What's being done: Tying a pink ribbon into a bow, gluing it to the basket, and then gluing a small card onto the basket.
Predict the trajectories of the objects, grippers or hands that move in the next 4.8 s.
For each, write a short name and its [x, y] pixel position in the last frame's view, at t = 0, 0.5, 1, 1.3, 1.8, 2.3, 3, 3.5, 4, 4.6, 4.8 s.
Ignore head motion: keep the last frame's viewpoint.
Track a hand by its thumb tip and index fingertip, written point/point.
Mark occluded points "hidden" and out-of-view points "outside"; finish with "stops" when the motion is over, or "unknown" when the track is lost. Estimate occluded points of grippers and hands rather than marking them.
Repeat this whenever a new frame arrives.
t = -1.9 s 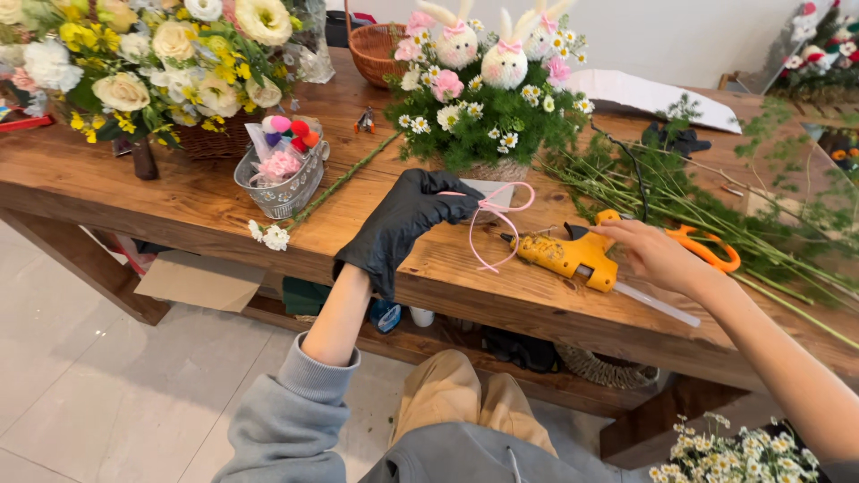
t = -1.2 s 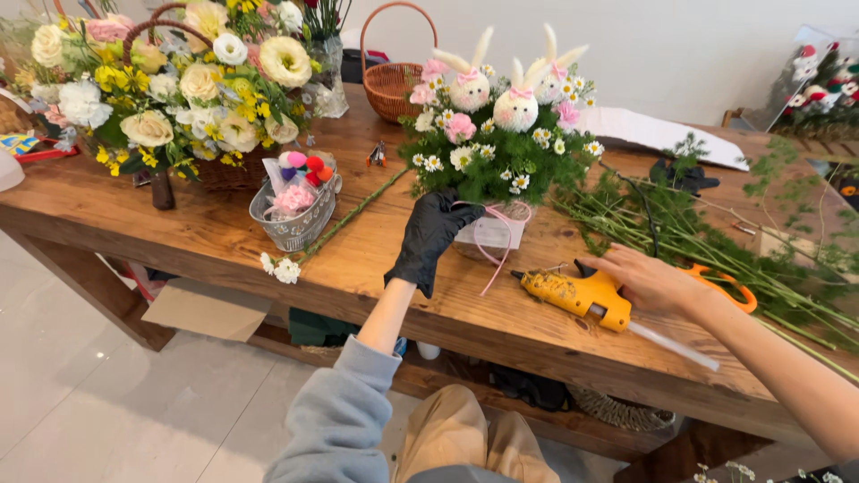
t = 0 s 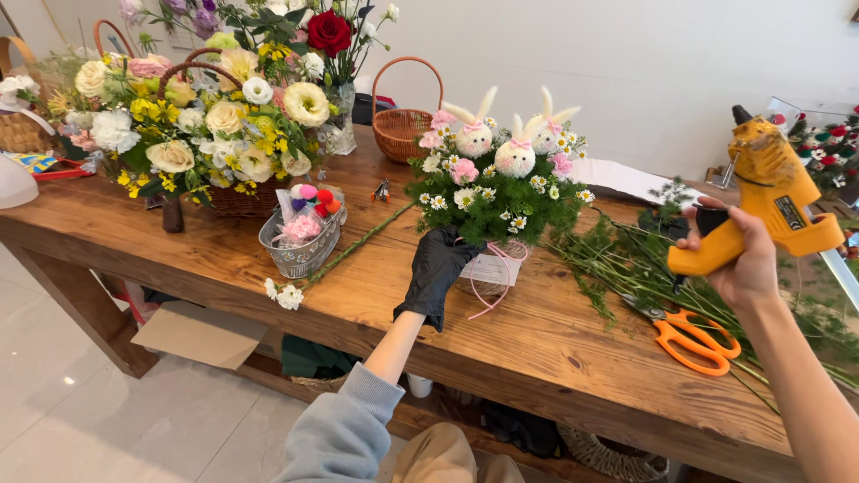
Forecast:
pink ribbon bow: [498, 255] [489, 283] [509, 298] [518, 297] [521, 295] [510, 291] [502, 259] stops
yellow hot glue gun: [772, 195] [673, 255] [618, 287] [619, 284] [622, 284] [634, 279] [629, 335] [620, 337] [615, 343] [625, 341] [625, 341]
left hand: [483, 246]/[470, 236] [476, 278]/[475, 273] [497, 288]/[501, 280] [506, 288]/[512, 282] [507, 284]/[512, 280] [498, 287]/[498, 274] [486, 250]/[475, 244] [492, 247]/[485, 236] [487, 252]/[464, 248] [494, 251]/[475, 253] [489, 248]/[475, 248]
right hand: [725, 212]/[701, 201] [646, 292]/[644, 286] [616, 327]/[592, 309] [621, 325]/[599, 311] [623, 326]/[600, 312] [623, 320]/[605, 294] [629, 344]/[620, 324] [625, 351]/[617, 333] [623, 352]/[615, 340] [677, 352]/[636, 314] [613, 322]/[602, 306]

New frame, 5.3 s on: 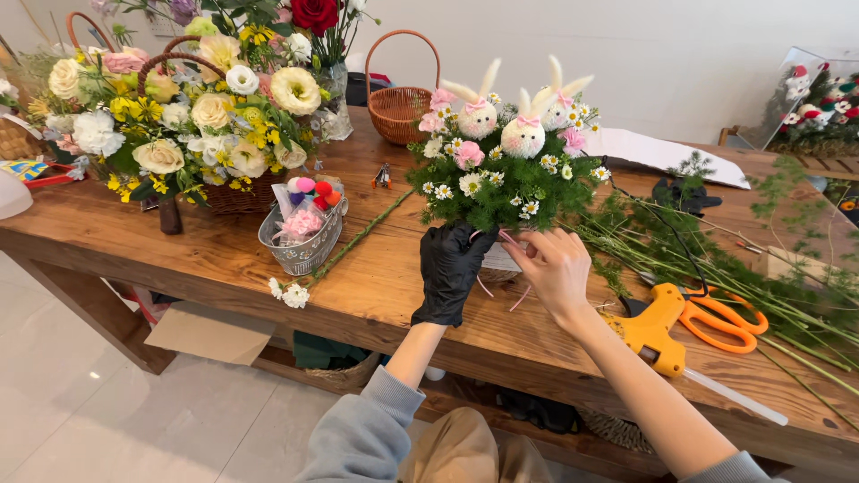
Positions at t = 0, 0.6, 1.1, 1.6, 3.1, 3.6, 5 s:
left hand: [498, 230]/[478, 242] [489, 238]/[473, 236] [471, 253]/[472, 241] [485, 235]/[474, 220] [484, 246]/[481, 249] [499, 237]/[466, 225] [497, 236]/[448, 218]
right hand: [509, 244]/[519, 243] [515, 238]/[525, 240] [524, 238]/[530, 233] [508, 236]/[526, 240] [508, 236]/[524, 245] [508, 236]/[522, 246] [547, 250]/[554, 256]

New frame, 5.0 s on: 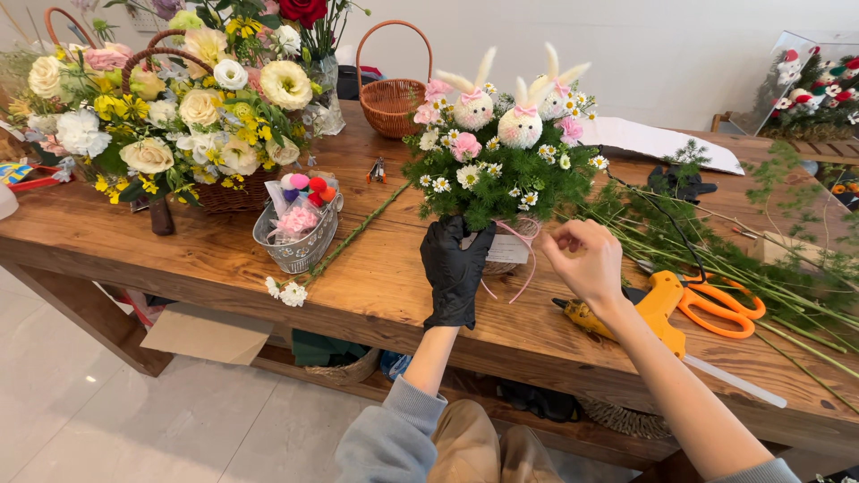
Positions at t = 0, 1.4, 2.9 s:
yellow hot glue gun: [646, 318] [646, 318] [618, 286]
left hand: [491, 228]/[441, 211] [439, 227]/[421, 210] [438, 238]/[439, 240]
right hand: [541, 240]/[549, 246] [549, 251]/[537, 221] [662, 291]/[614, 265]

